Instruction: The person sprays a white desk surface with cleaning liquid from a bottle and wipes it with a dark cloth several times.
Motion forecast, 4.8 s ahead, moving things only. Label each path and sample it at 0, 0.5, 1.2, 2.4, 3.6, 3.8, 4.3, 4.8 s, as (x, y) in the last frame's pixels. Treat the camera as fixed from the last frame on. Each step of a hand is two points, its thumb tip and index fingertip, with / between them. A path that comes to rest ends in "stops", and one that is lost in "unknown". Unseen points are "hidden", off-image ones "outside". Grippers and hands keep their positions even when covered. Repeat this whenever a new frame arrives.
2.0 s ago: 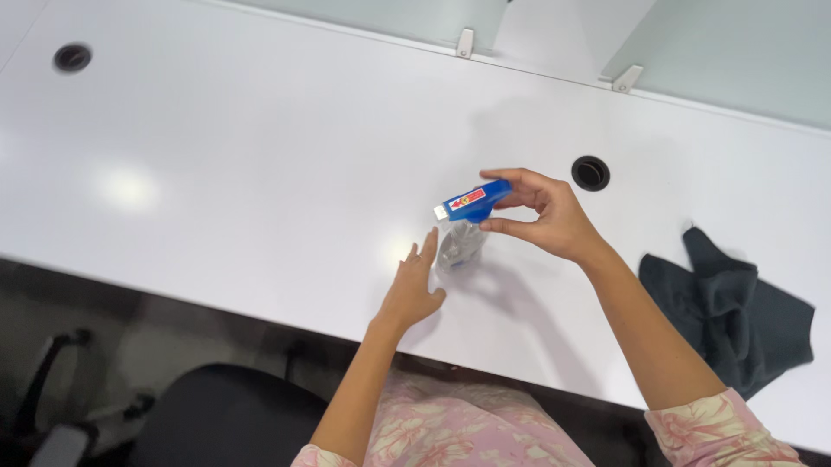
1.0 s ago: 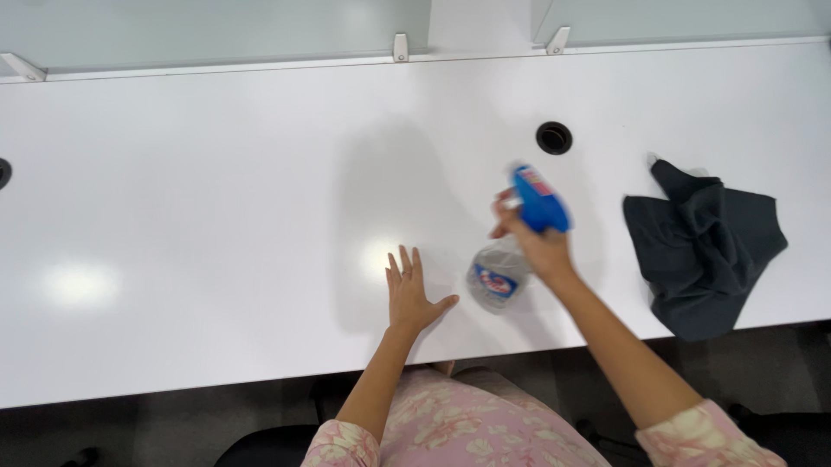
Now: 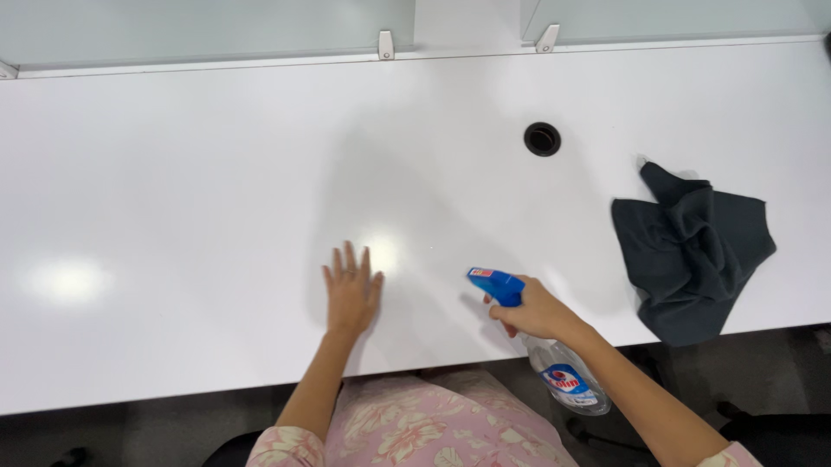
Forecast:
clear spray bottle with blue trigger: (548, 353) (554, 358) (540, 216) (302, 242) (142, 219) stops
dark cloth: (691, 252) (691, 252) (691, 252) (691, 252) (691, 252) (691, 252) (720, 252) (632, 258)
left hand: (382, 272)/(365, 246) (318, 253)/(297, 231) (312, 246)/(289, 225) (387, 259)/(365, 194) (343, 251)/(268, 234) (397, 254)/(348, 215) (439, 248)/(398, 207) (284, 191)/(253, 172)
right hand: (493, 313)/(490, 305) (495, 333)/(500, 330) (508, 184)/(513, 191) (340, 217)/(329, 194) (394, 212)/(404, 185) (469, 214)/(483, 183) (645, 252)/(672, 242) (512, 256)/(514, 254)

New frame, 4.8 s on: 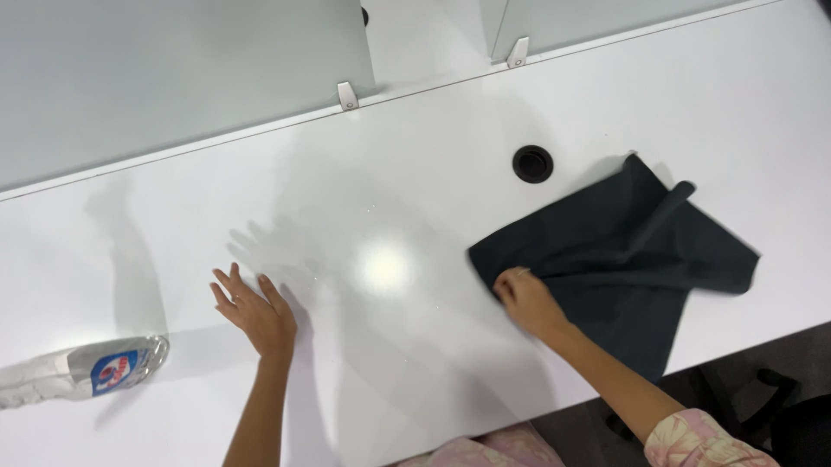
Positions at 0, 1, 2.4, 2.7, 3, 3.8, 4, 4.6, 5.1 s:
dark cloth: (617, 266) (460, 291) (354, 251) (356, 262) (387, 251) (468, 286) (436, 316) (353, 313) (302, 266)
left hand: (264, 278)/(231, 267) (231, 271)/(208, 257) (233, 271)/(212, 257) (232, 271)/(210, 257) (233, 270)/(211, 254) (238, 273)/(215, 259) (248, 270)/(223, 258) (253, 280)/(227, 268) (261, 281)/(237, 269)
right hand: (500, 289)/(501, 286) (365, 283)/(356, 250) (288, 281)/(285, 245) (289, 262)/(283, 228) (328, 212)/(325, 180) (424, 259)/(427, 225) (359, 350)/(352, 316) (311, 317)/(303, 284) (281, 226)/(277, 193)

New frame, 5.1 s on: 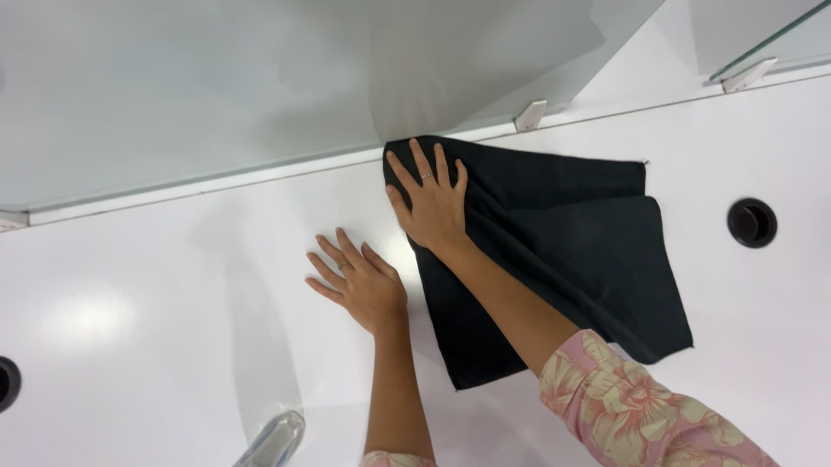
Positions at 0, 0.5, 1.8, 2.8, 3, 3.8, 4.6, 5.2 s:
dark cloth: (539, 253) (575, 305) (637, 282) (564, 327) (595, 306) (631, 345) (581, 353) (682, 334)
left hand: (365, 248)/(338, 233) (358, 242)/(331, 225) (346, 212)/(316, 193) (369, 328)/(352, 300) (344, 323)/(330, 296) (321, 322)/(307, 298) (348, 308)/(331, 283) (353, 313)/(336, 285)
right hand: (391, 191)/(390, 154) (434, 332)/(432, 294) (493, 257)/(497, 221) (449, 343)/(451, 308) (501, 312)/(507, 278) (490, 361)/(494, 325) (464, 422)/(462, 383) (598, 328)/(607, 296)

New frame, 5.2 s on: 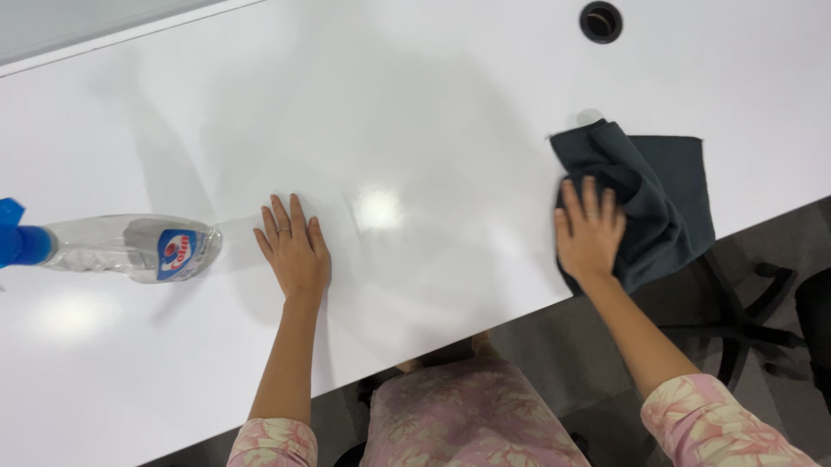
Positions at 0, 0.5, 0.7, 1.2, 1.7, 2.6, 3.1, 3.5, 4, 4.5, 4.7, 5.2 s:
dark cloth: (632, 205) (541, 248) (543, 249) (544, 212) (499, 152) (444, 97) (450, 132) (457, 113) (566, 144) (488, 111) (436, 103) (411, 116)
left hand: (312, 221)/(291, 195) (311, 219)/(284, 193) (315, 207)/(287, 183) (287, 143)/(256, 127) (289, 145)/(256, 127) (288, 143)/(256, 125) (277, 150)/(246, 133) (265, 153)/(236, 133) (235, 162)/(206, 145) (252, 170)/(221, 150) (268, 171)/(240, 152) (257, 152)/(227, 135)
right hand: (555, 212)/(563, 180) (408, 336)/(392, 308) (414, 326)/(400, 297) (399, 236)/(389, 205) (367, 150)/(359, 119) (349, 111)/(343, 76) (355, 171)/(348, 137) (368, 70)/(366, 35) (536, 45)/(550, 14) (375, 74)/(383, 41) (317, 83)/(319, 51) (316, 202)/(311, 170)

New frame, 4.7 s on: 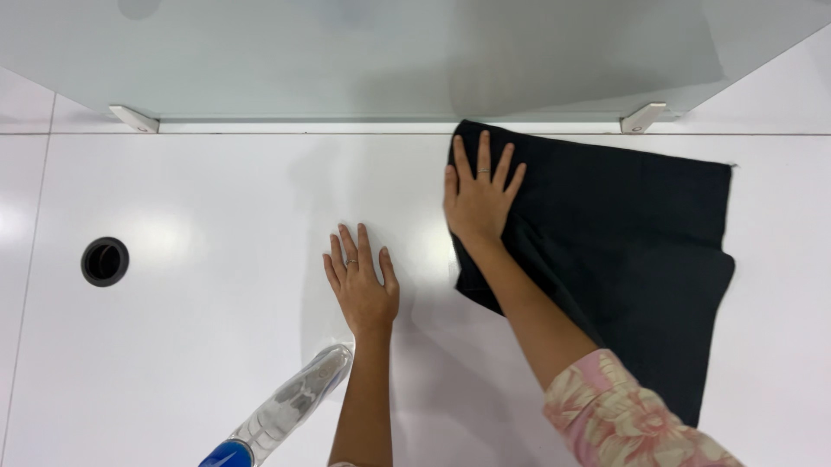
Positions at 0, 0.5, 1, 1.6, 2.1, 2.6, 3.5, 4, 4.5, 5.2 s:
clear spray bottle with blue trigger: (283, 411) (283, 411) (283, 411) (283, 411) (283, 411) (283, 411) (535, 262) (692, 233) outside (668, 178)
dark cloth: (604, 253) (591, 285) (581, 310) (679, 269) (694, 333) (704, 334) outside stops
left hand: (383, 251)/(359, 226) (375, 229)/(351, 206) (370, 195)/(345, 172) (410, 302)/(397, 270) (453, 318)/(440, 286) (443, 322)/(438, 302) (481, 286)/(451, 238) (532, 274)/(538, 216) (564, 277)/(564, 248) (430, 227)/(374, 186)
right hand: (448, 170)/(457, 138) (426, 296)/(427, 262) (438, 346)/(438, 311) (609, 275)/(624, 247) (545, 340)/(556, 307) (577, 329)/(576, 297) (507, 248)/(501, 200) (587, 233)/(581, 203) (726, 244)/(733, 225) (566, 157)/(565, 158)

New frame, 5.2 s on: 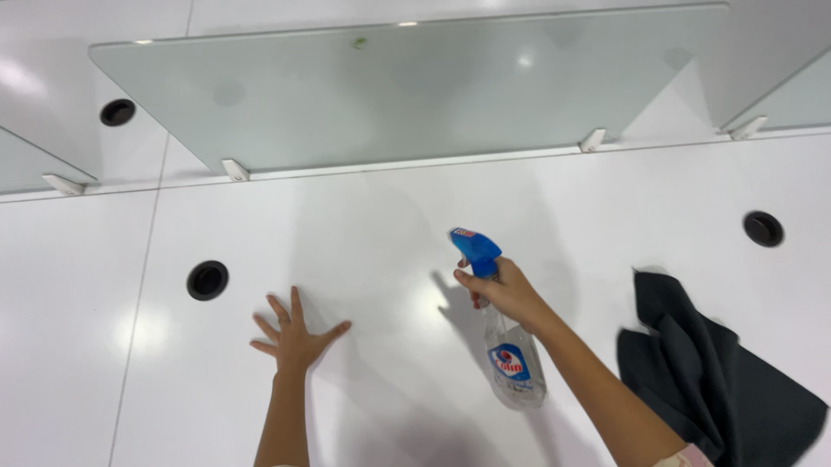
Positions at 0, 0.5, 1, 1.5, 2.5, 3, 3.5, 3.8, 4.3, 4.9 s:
clear spray bottle with blue trigger: (504, 331) (484, 305) (508, 335) outside (533, 401) (434, 365) (317, 351) (257, 332) (199, 341) (197, 331)
left hand: (353, 327)/(295, 287) (357, 345)/(297, 304) (382, 334)/(319, 296) (385, 313)/(326, 274) (322, 312)/(305, 296) (377, 355)/(346, 285) (334, 362)/(319, 310) (281, 343)/(258, 335) (223, 344)/(187, 332) (227, 328)/(175, 325)
right hand: (456, 274)/(459, 271) (438, 251)/(448, 258) (462, 278)/(473, 288) (501, 414)/(505, 418) (472, 331)/(484, 336) (393, 333)/(392, 301) (271, 351)/(279, 280) (274, 383)/(276, 281) (307, 324)/(318, 276) (330, 307)/(327, 278)

